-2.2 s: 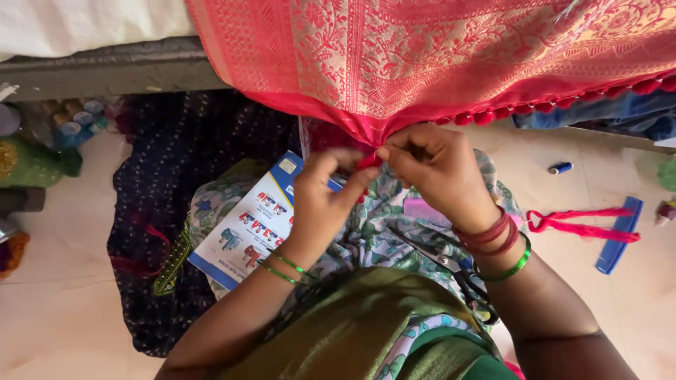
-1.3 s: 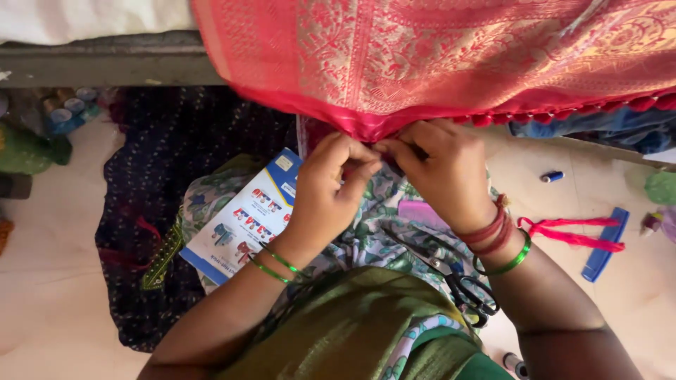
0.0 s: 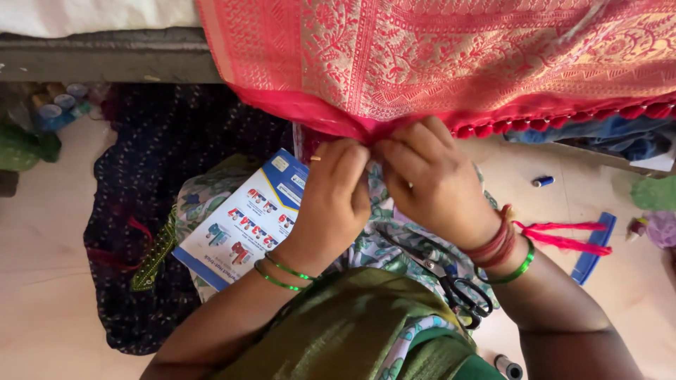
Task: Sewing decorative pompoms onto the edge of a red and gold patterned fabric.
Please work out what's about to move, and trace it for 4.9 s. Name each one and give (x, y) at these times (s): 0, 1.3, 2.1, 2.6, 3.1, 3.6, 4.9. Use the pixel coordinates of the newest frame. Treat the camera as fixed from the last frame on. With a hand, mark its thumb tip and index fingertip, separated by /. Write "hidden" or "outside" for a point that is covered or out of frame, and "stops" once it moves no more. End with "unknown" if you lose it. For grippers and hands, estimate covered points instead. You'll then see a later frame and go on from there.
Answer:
red and gold patterned fabric: (417, 58) (411, 55) (400, 63) (413, 65) (415, 65) (414, 71) (415, 57)
red thread bunch with needle: hidden (377, 156) (375, 156) (375, 169) (386, 157) hidden (374, 180)
thin gold thread: hidden hidden (372, 145) (383, 154) (390, 156) (380, 160) (366, 138)
left hand: (362, 167)/(363, 156) (378, 176)/(375, 172) (390, 183)/(385, 171) (363, 166)/(375, 143) (365, 167)/(382, 134) (369, 154)/(358, 152) (361, 160)/(362, 156)
right hand: (391, 163)/(381, 145) (400, 134)/(398, 128) (393, 168)/(395, 158) (406, 157)/(406, 150) (408, 159)/(406, 150) (414, 165)/(399, 151) (384, 158)/(380, 137)

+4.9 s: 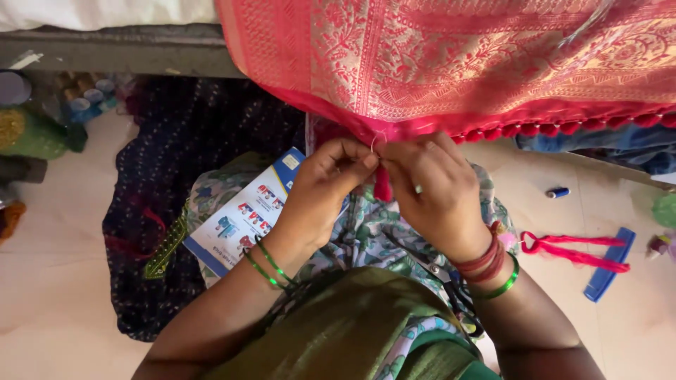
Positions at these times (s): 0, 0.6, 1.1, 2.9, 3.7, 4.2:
red and gold patterned fabric: (428, 63) (423, 65) (420, 71) (473, 83) stops
red thread bunch with needle: (382, 184) (370, 183) (358, 174) (383, 151) stops
thin gold thread: (376, 142) (379, 163) (394, 168) hidden (463, 158) (463, 158)
left hand: (370, 164)/(371, 160) (381, 168)/(378, 168) (390, 179)/(386, 172) unknown
right hand: (392, 163)/(389, 142) (412, 171)/(410, 156) (424, 175)/(430, 168) unknown

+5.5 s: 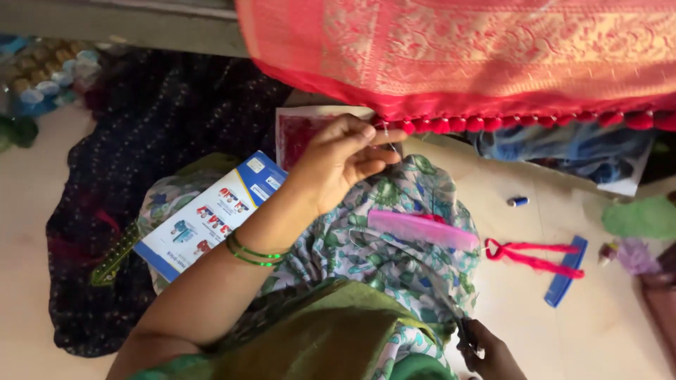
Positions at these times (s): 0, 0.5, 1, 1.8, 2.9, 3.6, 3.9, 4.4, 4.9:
red and gold patterned fabric: (449, 61) (449, 61) (441, 47) (449, 38) (446, 54) (437, 52) stops
black-handled scissors: (461, 322) (453, 264) (440, 225) (491, 202) (427, 150) (417, 293) (407, 270) stops
red thread bunch with needle: (366, 131) (366, 131) (370, 138) (376, 150) (373, 149) (336, 159) (350, 170) (399, 162) (403, 172)
thin gold thread: (391, 141) (376, 124) (368, 133) hidden hidden hidden hidden hidden hidden
left hand: (370, 126)/(370, 129) (365, 136)/(360, 136) (355, 136)/(351, 140) (384, 128)/(388, 125) (369, 144)/(378, 146) (325, 130)/(337, 132) (331, 128)/(347, 128) (336, 160)/(328, 145) (376, 190)/(381, 183)
right hand: (466, 344)/(462, 326) (457, 304)/(461, 294) (460, 277)/(461, 271) (493, 259)/(520, 238) (448, 211)/(472, 173) (442, 314)/(433, 294) (363, 216)/(364, 185) (411, 152)/(404, 143) (382, 185)/(398, 148)

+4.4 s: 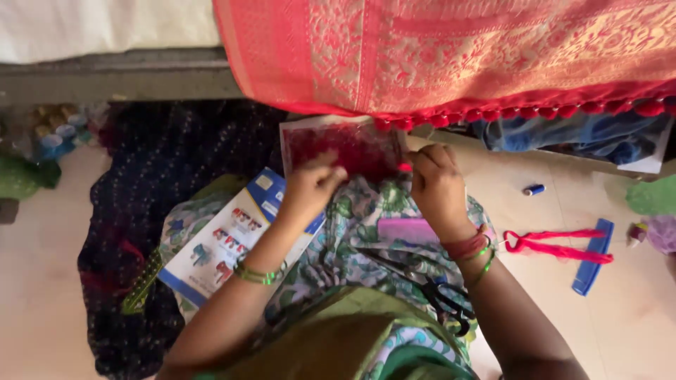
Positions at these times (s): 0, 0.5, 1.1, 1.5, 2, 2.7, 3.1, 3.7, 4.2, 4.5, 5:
red and gold patterned fabric: (433, 58) (433, 58) (433, 58) (433, 58) (436, 68) (425, 92) (422, 91) (432, 46) (424, 66) (425, 74) (422, 79)
red thread bunch with needle: (405, 168) (416, 177) (432, 191) (440, 199) (449, 208) (376, 196) (366, 202) (397, 180) (370, 179) (377, 174) (429, 123)
left hand: (341, 172)/(332, 157) (381, 201)/(386, 195) (351, 219)/(348, 208) (414, 245)/(411, 235) (371, 144)/(369, 119) (364, 174)/(371, 163) (357, 157)/(371, 186) (382, 160)/(393, 172) (368, 150)/(387, 153) (377, 144)/(399, 154) (379, 153)/(395, 160)
right hand: (415, 161)/(407, 153) (386, 198)/(401, 161) (506, 173)/(513, 177) (431, 205)/(437, 202) (455, 191)/(449, 160) (395, 179)/(383, 180) (374, 180)/(369, 182) (400, 161)/(402, 153) (415, 132)/(431, 137) (436, 123)/(440, 122) (534, 84)/(550, 89)

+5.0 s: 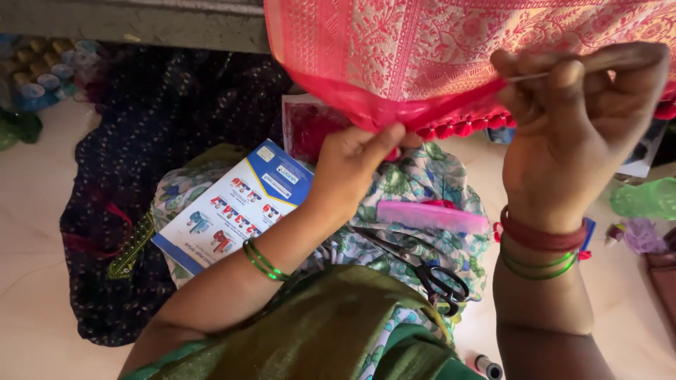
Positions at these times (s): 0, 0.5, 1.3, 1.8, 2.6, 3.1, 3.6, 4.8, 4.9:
red and gold patterned fabric: (449, 58) (450, 70) (450, 101) (439, 104) (454, 74) (461, 68) (454, 68) (441, 65) (446, 70)
pink comb: (432, 217) (432, 217) (432, 217) (431, 216) (455, 189) (451, 190) (442, 200) (424, 221) (424, 221)
red thread bunch with needle: (454, 103) (395, 160) (396, 146) (376, 150) (377, 162) (379, 162) (370, 165) (373, 174) (370, 171)
left hand: (397, 132)/(412, 141) (392, 151)/(404, 165) (395, 129)/(399, 128) (386, 129)/(390, 122) (384, 133)/(393, 122) (388, 139)/(396, 133) (383, 133)/(390, 131) (372, 172)/(383, 184) (371, 175)/(380, 185)
right hand: (570, 69)/(584, 75) (391, 231)/(390, 215) (396, 151)/(381, 153) (431, 225)/(422, 203) (443, 193)/(424, 168) (438, 194)/(417, 178) (430, 196)/(407, 200) (415, 139)/(377, 141) (385, 136)/(365, 147)

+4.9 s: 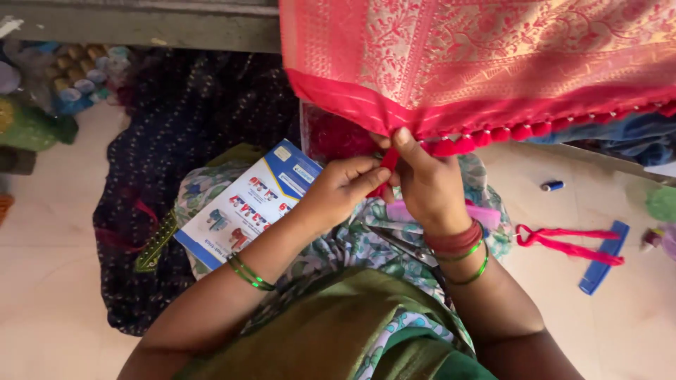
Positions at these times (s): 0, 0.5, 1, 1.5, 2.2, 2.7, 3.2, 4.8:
red and gold patterned fabric: (465, 65) (466, 65) (469, 67) (470, 62) (466, 65) (465, 72) (459, 59) (454, 34)
red thread bunch with needle: (384, 169) (395, 172) (392, 163) (394, 174) (410, 174) (403, 181) (398, 153) hidden
left hand: (385, 173)/(394, 184) (404, 142)/(409, 146) (397, 156)/(400, 156) (395, 162)/(391, 147) (410, 136)/(415, 140) (397, 155)/(409, 143) (396, 147)/(407, 154) unknown
right hand: (400, 134)/(379, 145) (403, 166)/(402, 171) (429, 155)/(417, 149) (419, 147)/(402, 156) (417, 190)/(399, 208) (405, 206)/(387, 219) (400, 155)/(413, 131) (406, 157)/(408, 154)

